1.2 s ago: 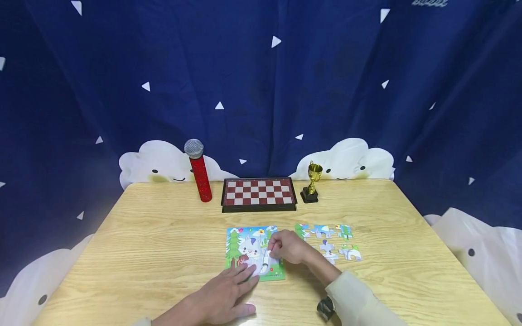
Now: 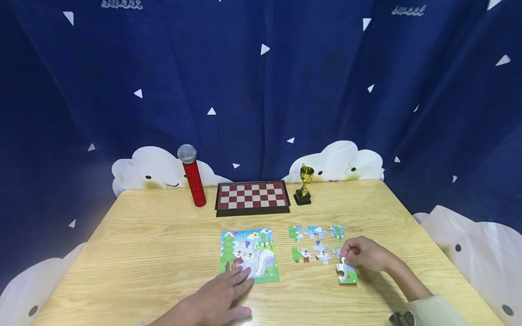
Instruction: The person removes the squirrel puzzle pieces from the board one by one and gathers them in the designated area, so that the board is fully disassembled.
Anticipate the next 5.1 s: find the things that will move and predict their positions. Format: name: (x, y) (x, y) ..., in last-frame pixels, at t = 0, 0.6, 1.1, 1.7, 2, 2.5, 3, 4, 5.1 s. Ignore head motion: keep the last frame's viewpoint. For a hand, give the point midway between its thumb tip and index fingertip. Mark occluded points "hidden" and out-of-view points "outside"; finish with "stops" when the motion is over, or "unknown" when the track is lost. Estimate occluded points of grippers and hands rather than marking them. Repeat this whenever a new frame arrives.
puzzle piece with white squirrel body: (253, 272) (253, 272) (253, 272) (253, 272) (253, 272) (251, 271) (253, 268) (321, 272) (330, 278)
left hand: (256, 294) (256, 293) (256, 291) (244, 290) (243, 293) (243, 294) (242, 292) stops
right hand: (346, 259) (354, 265) (318, 255) (259, 252) (256, 260) (256, 265) (261, 259) (324, 261) (308, 258)

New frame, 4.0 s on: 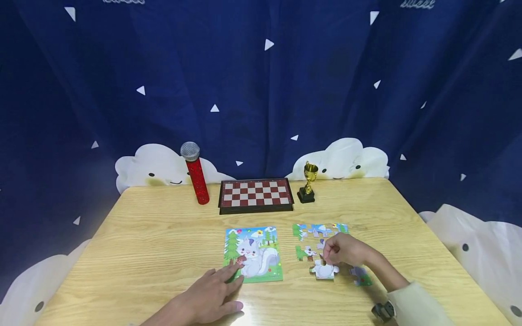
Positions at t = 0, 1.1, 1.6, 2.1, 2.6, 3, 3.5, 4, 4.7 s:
puzzle piece with white squirrel body: (325, 271) (335, 277) stops
green corner puzzle piece with tree trunk and acorn: (232, 264) (232, 264) (232, 264) (232, 264) (232, 264) (229, 269) (234, 262) (274, 261) (307, 277)
left hand: (246, 291) (245, 288) (240, 288) (235, 294) (235, 296) (234, 298) (234, 298) (237, 295) (236, 294)
right hand: (328, 260) (312, 257) (270, 256) (245, 260) (240, 261) (237, 261) (243, 252) (279, 247) (310, 264)

